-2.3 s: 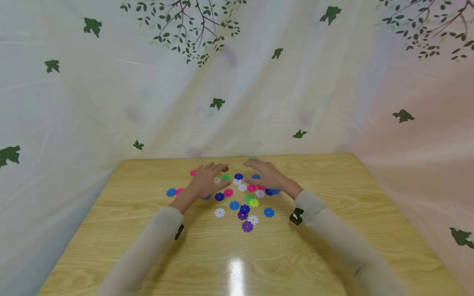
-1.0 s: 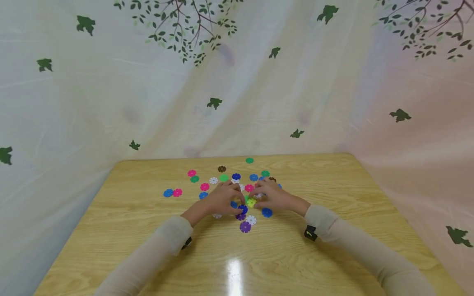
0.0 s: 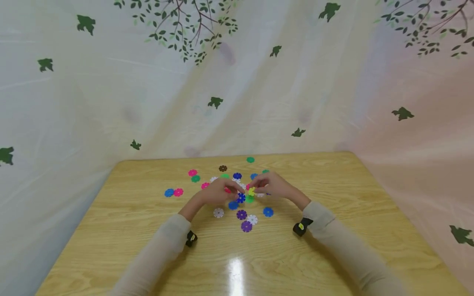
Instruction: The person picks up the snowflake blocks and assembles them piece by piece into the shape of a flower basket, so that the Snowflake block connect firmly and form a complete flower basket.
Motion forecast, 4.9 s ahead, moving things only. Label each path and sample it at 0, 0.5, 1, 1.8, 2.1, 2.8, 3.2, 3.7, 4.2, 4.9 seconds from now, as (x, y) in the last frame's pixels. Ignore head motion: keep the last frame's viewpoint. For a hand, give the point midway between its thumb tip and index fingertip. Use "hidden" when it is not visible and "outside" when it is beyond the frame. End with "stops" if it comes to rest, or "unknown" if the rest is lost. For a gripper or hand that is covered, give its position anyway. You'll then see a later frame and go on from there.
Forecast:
dark blue snowflake block: (241, 197) (232, 170) (232, 167) (231, 168) (232, 168) (230, 172) (225, 169) (220, 168) (220, 167) (226, 169)
yellow snowflake block: (251, 192) (243, 168) (240, 163) (237, 165) (238, 165) (235, 170) (230, 165) stops
light green snowflake block: (250, 199) (250, 199) (250, 199) (250, 199) (250, 199) (250, 199) (250, 199) (248, 198) (249, 198) (237, 167)
left hand: (242, 195) (232, 167) (231, 164) (233, 166) (235, 167) (235, 171) (230, 169) (226, 167) stops
right hand: (253, 190) (245, 166) (241, 161) (240, 163) (241, 164) (237, 168) (241, 176) (248, 198) (250, 197) (239, 167)

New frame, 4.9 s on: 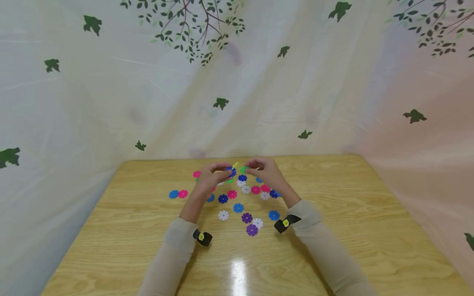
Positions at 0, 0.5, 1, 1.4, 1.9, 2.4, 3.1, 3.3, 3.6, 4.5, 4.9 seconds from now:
dark blue snowflake block: (231, 171) (234, 172) (235, 172) (236, 174) (234, 177) (231, 176) (226, 175) (225, 176) (225, 176) (224, 180) (228, 180)
yellow snowflake block: (235, 165) (238, 164) (236, 164) (236, 166) (231, 169) (227, 169) (219, 169) (218, 169) (218, 170) (219, 174) (222, 173)
light green snowflake block: (243, 169) (240, 167) (239, 168) (239, 168) (236, 170) (234, 168) (224, 169) (223, 170) (223, 170) (224, 172) (228, 172)
dark purple snowflake block: (247, 218) (247, 218) (247, 218) (247, 218) (247, 218) (247, 218) (247, 218) (247, 218) (249, 216) (236, 175) (235, 175)
right hand: (245, 169) (243, 165) (242, 166) (241, 167) (239, 167) (241, 168) (246, 215) (246, 218) (248, 216) (237, 173) (236, 172)

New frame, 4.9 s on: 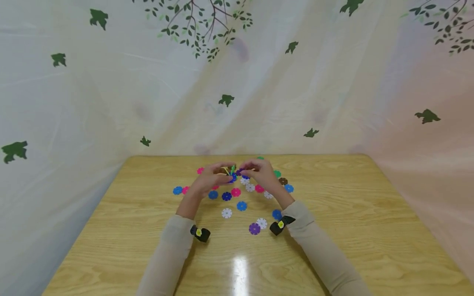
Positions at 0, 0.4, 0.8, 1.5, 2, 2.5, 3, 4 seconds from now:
light green snowflake block: (233, 169) (234, 170) (235, 170) (235, 169) (227, 170) (224, 167) stops
dark purple snowflake block: (239, 173) (239, 173) (239, 173) (239, 173) (233, 171) (229, 167) stops
purple snowflake block: (255, 229) (255, 229) (255, 229) (255, 229) (255, 229) (255, 229) (252, 215) (237, 169)
right hand: (241, 170) (240, 171) (241, 170) (241, 170) (242, 173) (248, 220) (251, 216) (239, 167)

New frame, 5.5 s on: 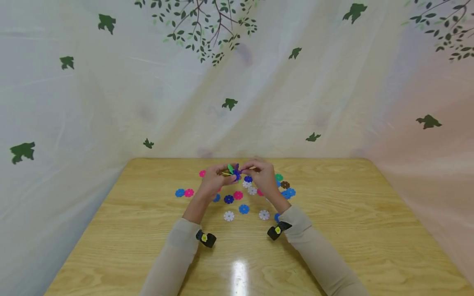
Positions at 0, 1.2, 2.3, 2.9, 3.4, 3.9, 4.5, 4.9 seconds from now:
dark purple snowflake block: (237, 168) (237, 170) (228, 162) (228, 167) (229, 167) (234, 167) (238, 168) (240, 168)
purple snowflake block: (241, 171) (243, 171) (235, 163) (235, 167) (236, 167) (240, 167) (243, 167) (246, 167)
white snowflake block: (264, 215) (264, 215) (264, 215) (263, 218) (256, 194) (254, 172) stops
right hand: (242, 169) (244, 169) (263, 215) (262, 214) (252, 190) (250, 169) stops

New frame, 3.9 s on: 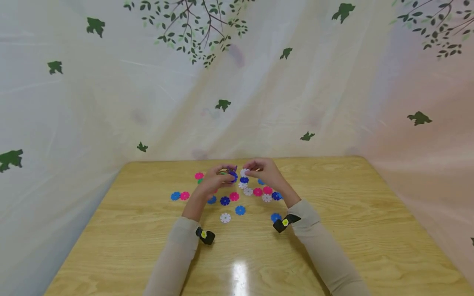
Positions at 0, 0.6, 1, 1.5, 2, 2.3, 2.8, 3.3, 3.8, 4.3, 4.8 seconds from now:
light green snowflake block: (223, 173) (228, 174) (230, 174) (231, 174) hidden hidden hidden hidden hidden (228, 178) (232, 180)
purple snowflake block: (235, 169) (238, 168) (240, 168) (240, 168) (233, 166) (227, 164) (225, 165) (224, 164) (225, 163) (227, 166) hidden
white snowflake block: (244, 173) (242, 172) (243, 172) (243, 172) (238, 169) (233, 166) (232, 166) (230, 165) (231, 163) (233, 165) (237, 166)
light blue snowflake block: (240, 210) (240, 210) (240, 210) (240, 210) (240, 210) (240, 210) (240, 210) (245, 211) (248, 181) (241, 170) (241, 169)
right hand: (245, 170) (242, 169) (244, 171) (245, 171) (243, 175) (242, 194) (240, 211) (246, 211) (248, 179) (244, 167) (243, 167)

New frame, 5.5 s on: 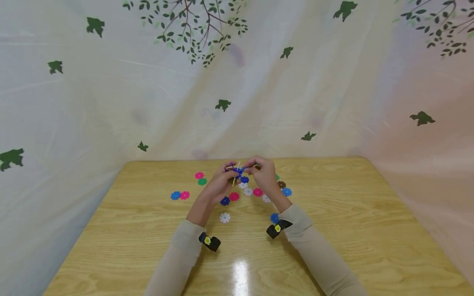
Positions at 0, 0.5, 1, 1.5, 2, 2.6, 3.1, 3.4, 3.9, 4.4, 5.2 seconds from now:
dark blue snowflake block: (238, 171) (240, 172) (235, 170) (229, 169) (229, 170) (229, 170) (228, 169) (228, 168) (231, 169) (232, 170) (236, 169)
light green snowflake block: (234, 182) (236, 183) (231, 180) (225, 177) (224, 178) (225, 179) (224, 178) (224, 177) (227, 178) (227, 178) (231, 178)
white snowflake block: (239, 165) (239, 167) (232, 165) (224, 163) (224, 164) (225, 164) (223, 162) (223, 161) (226, 162) (227, 163) (231, 163)
light blue snowflake block: (242, 169) (243, 168) (239, 165) (231, 163) (230, 163) (231, 164) (230, 162) (229, 161) (233, 162) (233, 163) (237, 163)
light blue snowflake block: (275, 218) (275, 218) (275, 218) (275, 218) (275, 219) (264, 208) (245, 173) (242, 163) stops
left hand: (239, 168) (242, 170) (238, 168) (231, 166) (230, 166) (230, 167) (229, 166) (230, 165) (232, 166) (233, 167) (237, 166)
right hand: (245, 167) (245, 165) (246, 170) (269, 207) (276, 221) (263, 207) (245, 170) (243, 161) stops

